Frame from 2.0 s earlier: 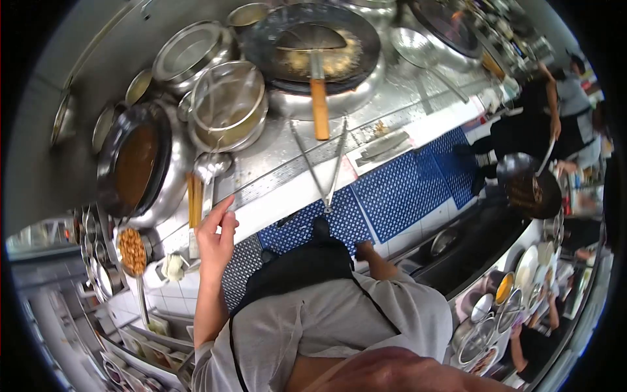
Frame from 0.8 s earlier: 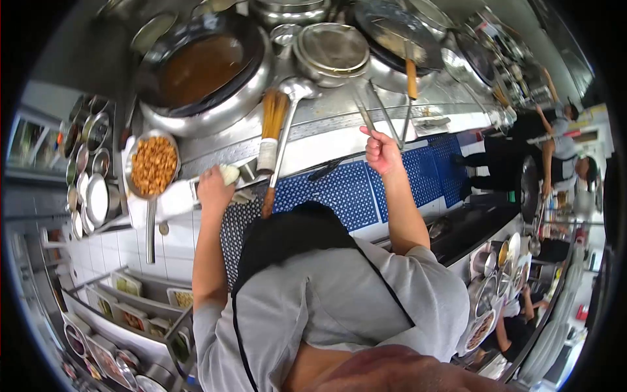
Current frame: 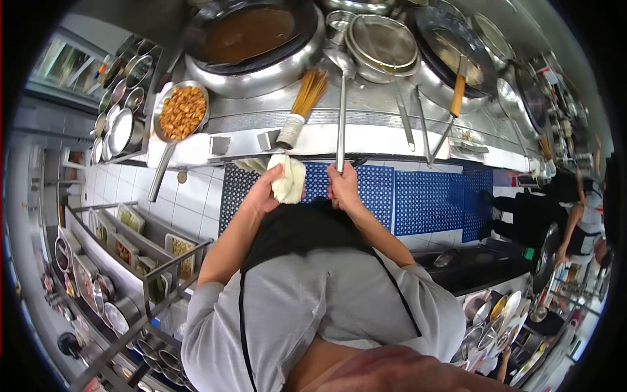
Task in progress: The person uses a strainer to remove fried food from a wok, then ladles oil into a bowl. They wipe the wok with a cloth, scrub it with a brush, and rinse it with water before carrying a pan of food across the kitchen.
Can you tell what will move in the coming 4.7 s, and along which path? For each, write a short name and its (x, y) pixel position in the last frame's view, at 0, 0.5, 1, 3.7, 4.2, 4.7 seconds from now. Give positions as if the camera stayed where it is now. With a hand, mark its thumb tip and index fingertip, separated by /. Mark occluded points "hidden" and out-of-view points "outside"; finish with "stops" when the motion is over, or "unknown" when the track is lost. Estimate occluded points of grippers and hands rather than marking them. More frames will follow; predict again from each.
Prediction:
white cloth: (288, 178) (214, 80) (216, 71) hidden hidden (336, 4)
long steel ladle: (342, 122) (350, 78) outside hidden hidden hidden
black wok: (250, 32) (250, 32) (249, 29) hidden hidden (352, 11)
left hand: (279, 165)/(296, 167) (197, 68)/(213, 68) (211, 54)/(218, 58) unknown
right hand: (328, 167)/(332, 169) (331, 131)/(333, 130) outside unknown

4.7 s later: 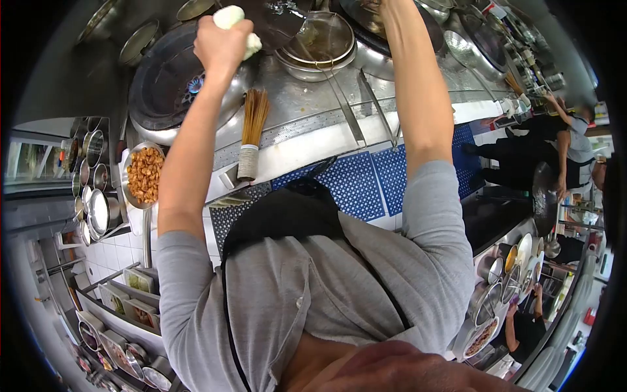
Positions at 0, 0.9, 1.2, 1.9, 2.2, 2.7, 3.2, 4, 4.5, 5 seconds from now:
white cloth: (238, 27) (163, 140) (169, 127) (157, 171) (149, 202) (188, 183) (209, 179) (205, 184) stops
long steel ladle: hidden outside outside (211, 86) (225, 91) (261, 137) (270, 135) stops
black wok: (269, 20) (175, 78) (177, 75) stops
wooden-handled mesh skimmer: (400, 34) (400, 34) (400, 34) (400, 34) (400, 34) (400, 34) (400, 34) (425, 26) (445, 20) (414, 24)
left hand: (245, 24)/(222, 23) (151, 128)/(151, 131) (157, 117)/(158, 118) (141, 164)/(146, 159) (133, 196)/(138, 190) (178, 189)/(178, 171) (211, 193)/(192, 169) (303, 167)/(299, 150) (333, 131)/(335, 127) (293, 125)/(293, 120)
right hand: outside (277, 8)/(275, 11) outside (199, 110)/(203, 107) (225, 139)/(230, 111) (255, 192)/(269, 171) (322, 127)/(324, 114) (428, 53)/(434, 45) (444, 48)/(444, 46) (428, 55)/(427, 56)

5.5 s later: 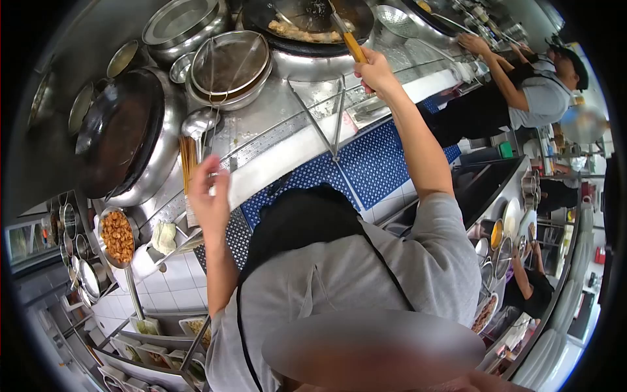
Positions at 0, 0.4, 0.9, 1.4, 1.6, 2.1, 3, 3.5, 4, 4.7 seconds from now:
wooden-handled mesh skimmer: (331, 14) (368, 9) (336, 10) (328, 23) (348, 11) (363, 11) (435, 13) (372, 5) (322, 13) (366, 13)
left hand: (223, 171)/(216, 156) (284, 205)/(281, 198) (290, 220)/(283, 222) (259, 213)/(258, 216) (254, 213)/(252, 216) (262, 219)/(261, 220) (276, 217)/(273, 222) (262, 217)/(266, 221) (261, 227)/(263, 232) (261, 227)/(265, 226)
right hand: (358, 65)/(353, 49) (378, 39)/(375, 35) (368, 35)/(366, 38) (343, 30)/(346, 32) (344, 39)/(342, 38) (390, 34)/(383, 38) (431, 49)/(433, 42) (388, 40)/(386, 36) (341, 28)/(336, 30) (384, 36)/(384, 37)

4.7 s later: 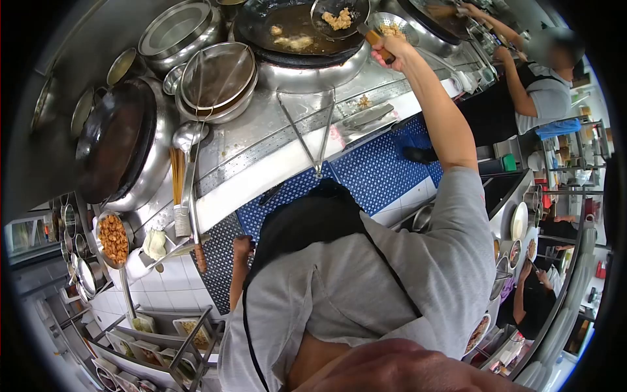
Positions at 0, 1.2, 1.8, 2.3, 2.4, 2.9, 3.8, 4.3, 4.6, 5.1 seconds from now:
wooden-handled mesh skimmer: (351, 22) (325, 33) (417, 22) (427, 12) (426, 9) outside outside outside outside outside
left hand: (248, 237)/(253, 237) (246, 238)/(246, 240) (256, 241)/(253, 244) (263, 233)/(265, 238) (266, 235)/(268, 240) (247, 234)/(251, 239) (238, 256)/(240, 260) (254, 269)/(258, 273) (267, 294)/(270, 294) (198, 309)/(197, 308)
right hand: (372, 46)/(372, 47) (369, 55)/(366, 60) (426, 53)/(424, 51) (434, 42)/(431, 43) (435, 39)/(434, 40) outside outside outside outside outside

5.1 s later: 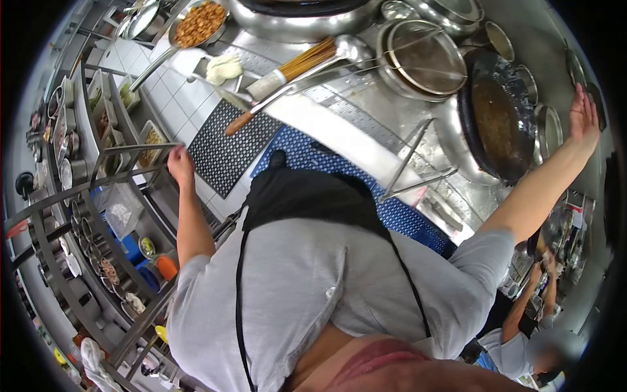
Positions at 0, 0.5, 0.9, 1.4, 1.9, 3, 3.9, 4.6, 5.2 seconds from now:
white cloth: (223, 68) (232, 67) (233, 68) (229, 59) (346, 132) (493, 168) (493, 172) (486, 164) (485, 159)
long steel ladle: (297, 80) (297, 80) (296, 83) (303, 65) (409, 166) (417, 236) (413, 238) (474, 224) (547, 127)
left hand: (183, 148)/(183, 145) (218, 72)/(224, 43) (221, 78)/(226, 55) (219, 58)/(238, 45) (358, 133)/(367, 132) (500, 158)/(504, 171) (501, 162)/(503, 172) (497, 161)/(495, 160) (498, 155)/(495, 157)
right hand: (590, 104)/(584, 89) (247, 122)/(250, 127) (236, 99)/(245, 101) (228, 111)/(240, 107) (350, 208)/(350, 213) (384, 248)/(376, 254) (379, 243)/(369, 248) (455, 234)/(454, 233) (549, 157)/(549, 155)

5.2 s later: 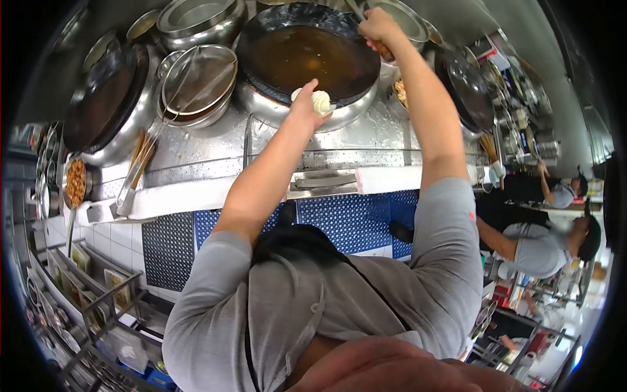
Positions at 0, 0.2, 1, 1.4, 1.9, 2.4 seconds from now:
white cloth: (315, 101) (317, 102) (283, 109) (247, 121) (226, 134) (220, 138)
long steel ladle: (357, 12) (367, 23) (348, 3) (316, 1) (259, 2) (257, 1)
black wok: (308, 56) (306, 58) (289, 65) (251, 74) (221, 86) (215, 88)
left hand: (317, 86)/(319, 90) (318, 92)/(314, 94) (281, 94)/(287, 95) (244, 103)/(251, 106) (224, 115)/(228, 119) (218, 120)/(222, 124)
right hand: (362, 31)/(363, 28) (363, 23)/(369, 27) (357, 12)/(363, 13) (316, 6)/(327, 6) (258, 7)/(276, 2) (253, 4)/(262, 6)

